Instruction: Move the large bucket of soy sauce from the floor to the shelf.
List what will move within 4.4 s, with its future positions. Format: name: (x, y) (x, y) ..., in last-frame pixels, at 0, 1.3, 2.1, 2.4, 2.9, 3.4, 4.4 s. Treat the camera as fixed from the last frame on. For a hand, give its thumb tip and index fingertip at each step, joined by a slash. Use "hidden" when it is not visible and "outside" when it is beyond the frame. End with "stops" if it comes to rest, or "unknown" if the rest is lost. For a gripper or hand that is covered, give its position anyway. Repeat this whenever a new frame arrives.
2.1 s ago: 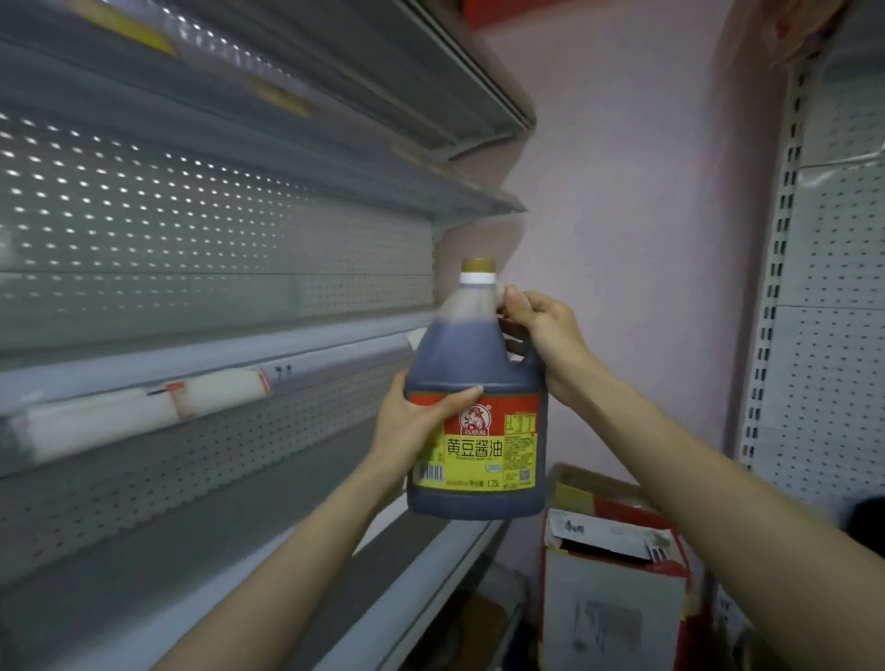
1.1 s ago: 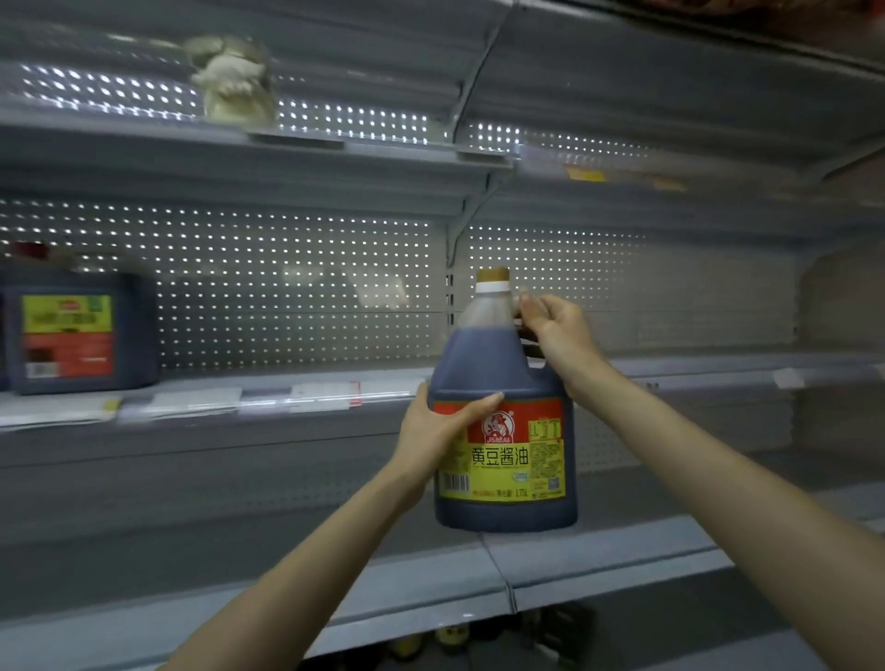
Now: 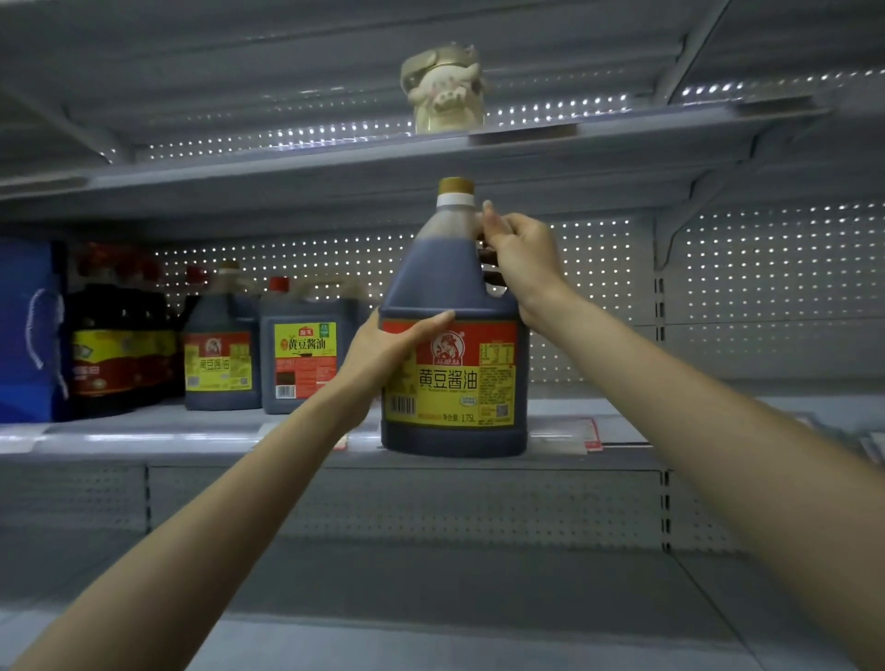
gold-capped soy sauce jug: (454, 332) (444, 336) (429, 336) (424, 334) (424, 334) (424, 334) hidden
left hand: (448, 320)/(429, 310) (436, 321)/(425, 329) (402, 325)/(390, 303) (365, 342)/(356, 302) (383, 354)/(370, 309) (535, 374)/(508, 318) outside
right hand: (479, 201)/(470, 237) (458, 256)/(453, 276) (446, 288)/(461, 299) (463, 345)/(495, 313) (580, 379)/(626, 319) outside unknown

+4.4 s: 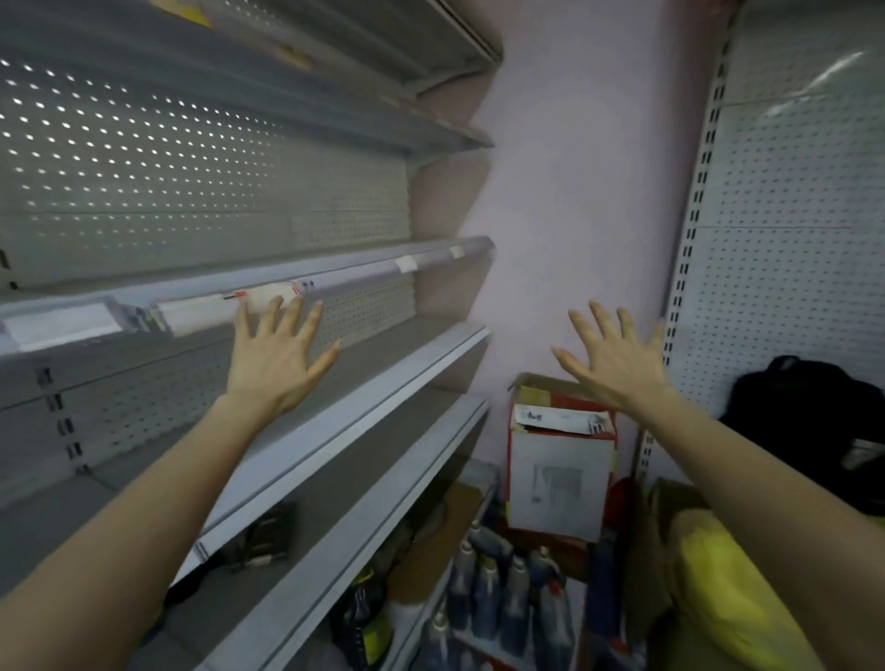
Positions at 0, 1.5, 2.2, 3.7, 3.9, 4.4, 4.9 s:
gold-capped soy sauce jug: (440, 647) (440, 647) (440, 647) (455, 648) (460, 646) (471, 637) (469, 624)
left hand: (335, 343)/(314, 298) (449, 458)/(445, 438) (451, 530)/(440, 531) (444, 655)/(456, 626) (450, 652)/(455, 628) (467, 639)/(464, 614) (466, 630)/(455, 606)
right hand: (557, 347)/(573, 305) (528, 457)/(546, 443) (508, 539)/(524, 529) (464, 638)/(464, 635) (472, 629)/(473, 628) (495, 602)/(493, 614) (485, 585)/(490, 599)

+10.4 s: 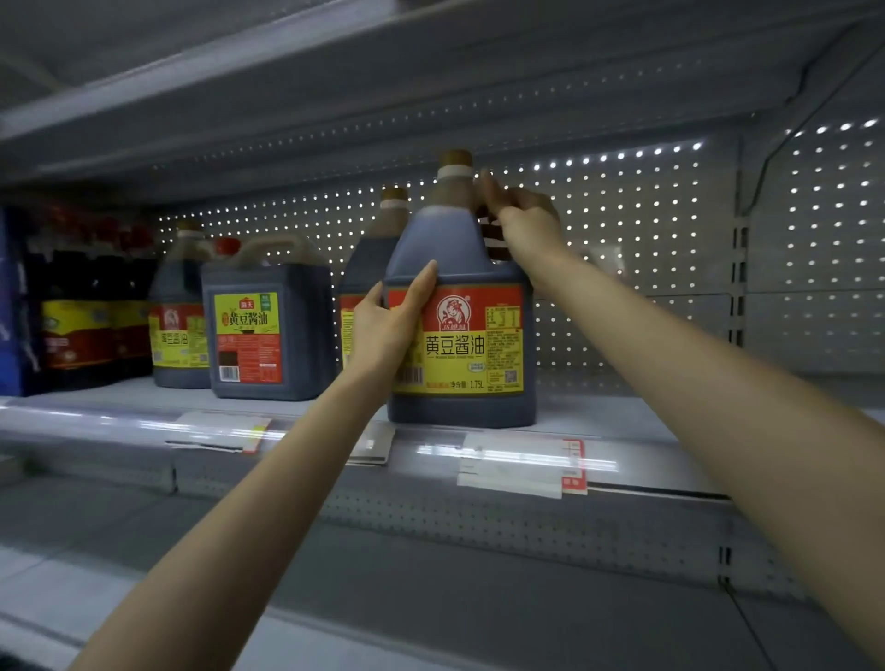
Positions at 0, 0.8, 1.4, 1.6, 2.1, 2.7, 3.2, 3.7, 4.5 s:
left hand: (434, 271)/(422, 289) (329, 416)/(317, 339) (548, 529)/(482, 415) (743, 577)/(616, 429) outside unknown
right hand: (480, 171)/(471, 208) (564, 405)/(583, 335) outside unknown

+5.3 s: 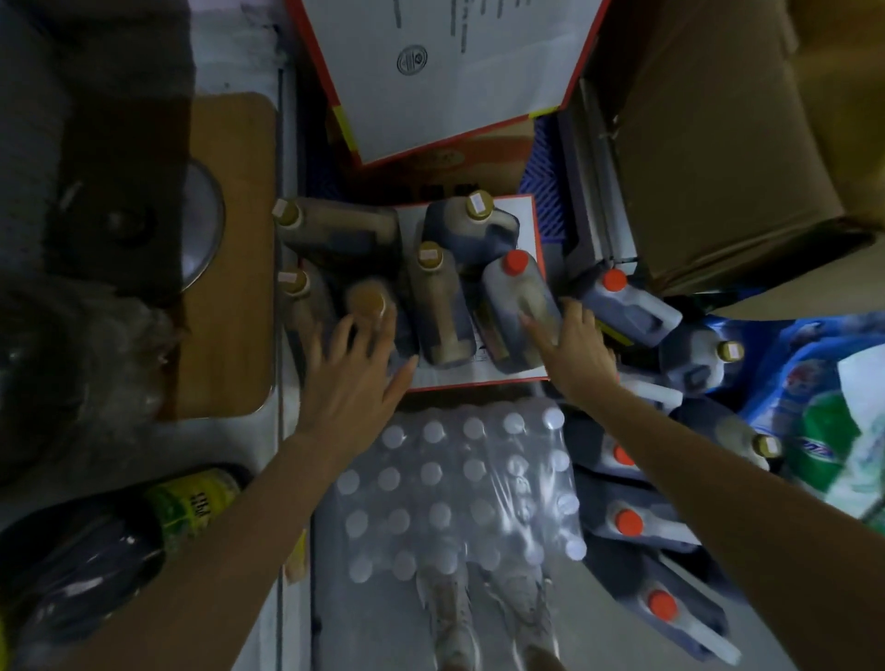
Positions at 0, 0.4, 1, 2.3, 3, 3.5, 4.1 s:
red-capped square soy sauce jug: (520, 314) (519, 316) (552, 340) hidden hidden hidden hidden
left hand: (409, 362)/(379, 332) (428, 373)/(399, 337) (477, 417)/(419, 326) unknown
right hand: (522, 317)/(557, 306) (514, 316)/(538, 321) (563, 340)/(578, 340) unknown

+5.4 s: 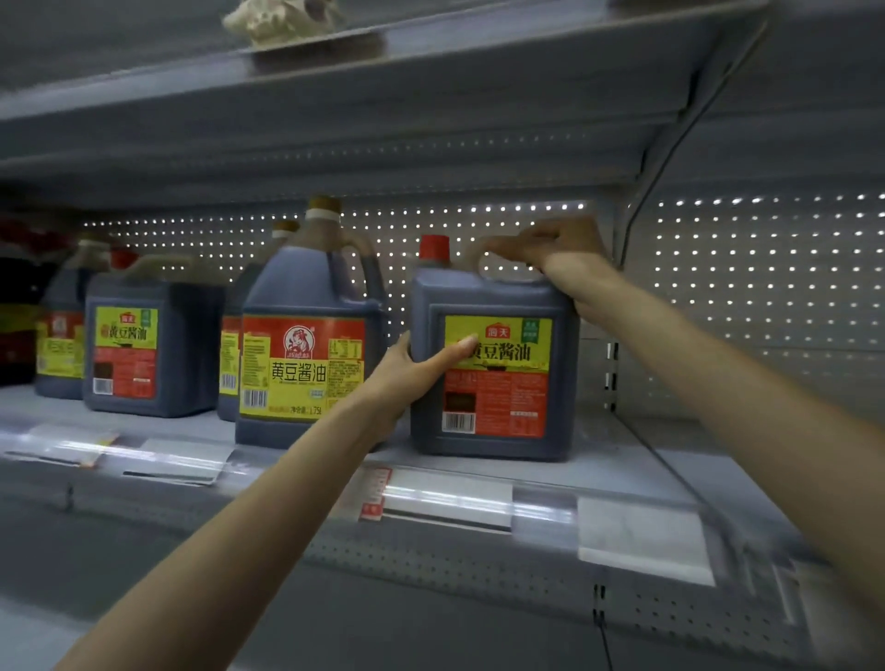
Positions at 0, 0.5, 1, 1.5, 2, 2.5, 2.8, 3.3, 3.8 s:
left hand: (488, 338)/(457, 334) (467, 339)/(435, 333) (460, 342)/(435, 352) (465, 374)/(453, 315) (568, 393)/(528, 312) outside unknown
right hand: (485, 245)/(500, 245) (481, 257)/(498, 279) (487, 272)/(501, 261) (572, 352)/(601, 293) (828, 441)/(860, 349) unknown

